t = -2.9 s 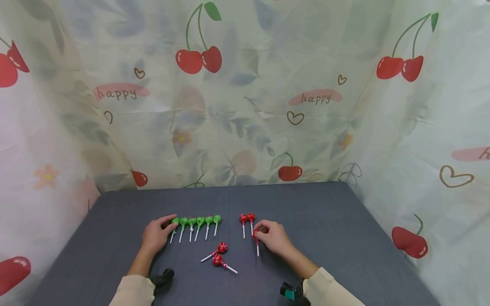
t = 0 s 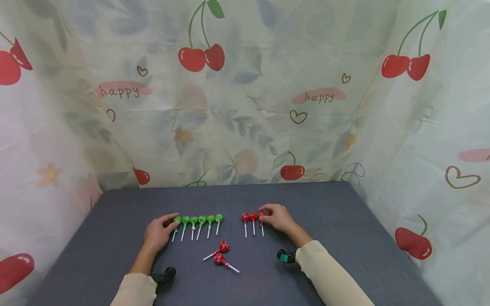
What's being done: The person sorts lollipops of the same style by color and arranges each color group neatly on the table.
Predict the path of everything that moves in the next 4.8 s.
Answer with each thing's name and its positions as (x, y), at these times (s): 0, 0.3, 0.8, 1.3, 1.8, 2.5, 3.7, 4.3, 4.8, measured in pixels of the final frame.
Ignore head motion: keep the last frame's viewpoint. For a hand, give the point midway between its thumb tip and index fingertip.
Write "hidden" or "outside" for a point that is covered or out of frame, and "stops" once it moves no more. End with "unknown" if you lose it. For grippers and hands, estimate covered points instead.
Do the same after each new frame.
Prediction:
red lollipop: (221, 249) (221, 249) (221, 249) (221, 249) (221, 249) (222, 248) (237, 227) (259, 210) (274, 214)
right hand: (258, 212) (259, 212) (260, 210) (246, 214) (228, 232) (221, 243) (237, 222) (257, 205) (271, 208)

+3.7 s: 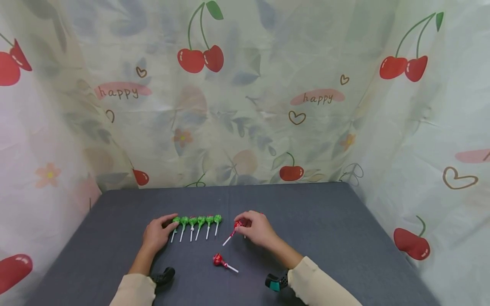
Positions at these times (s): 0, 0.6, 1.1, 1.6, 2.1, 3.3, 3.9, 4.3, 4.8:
red lollipop: (236, 228) (257, 211) (273, 214) (270, 219) stops
right hand: (236, 223) (256, 206) (270, 209) (268, 213) (266, 213) (266, 213) (266, 209) (254, 215) (233, 235)

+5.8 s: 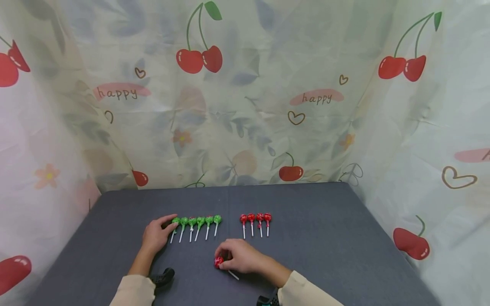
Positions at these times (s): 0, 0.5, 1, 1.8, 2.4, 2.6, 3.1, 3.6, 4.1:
red lollipop: (221, 264) (224, 267) (239, 251) (273, 214) (277, 217) stops
right hand: (219, 258) (219, 261) (236, 244) (269, 209) (273, 212) stops

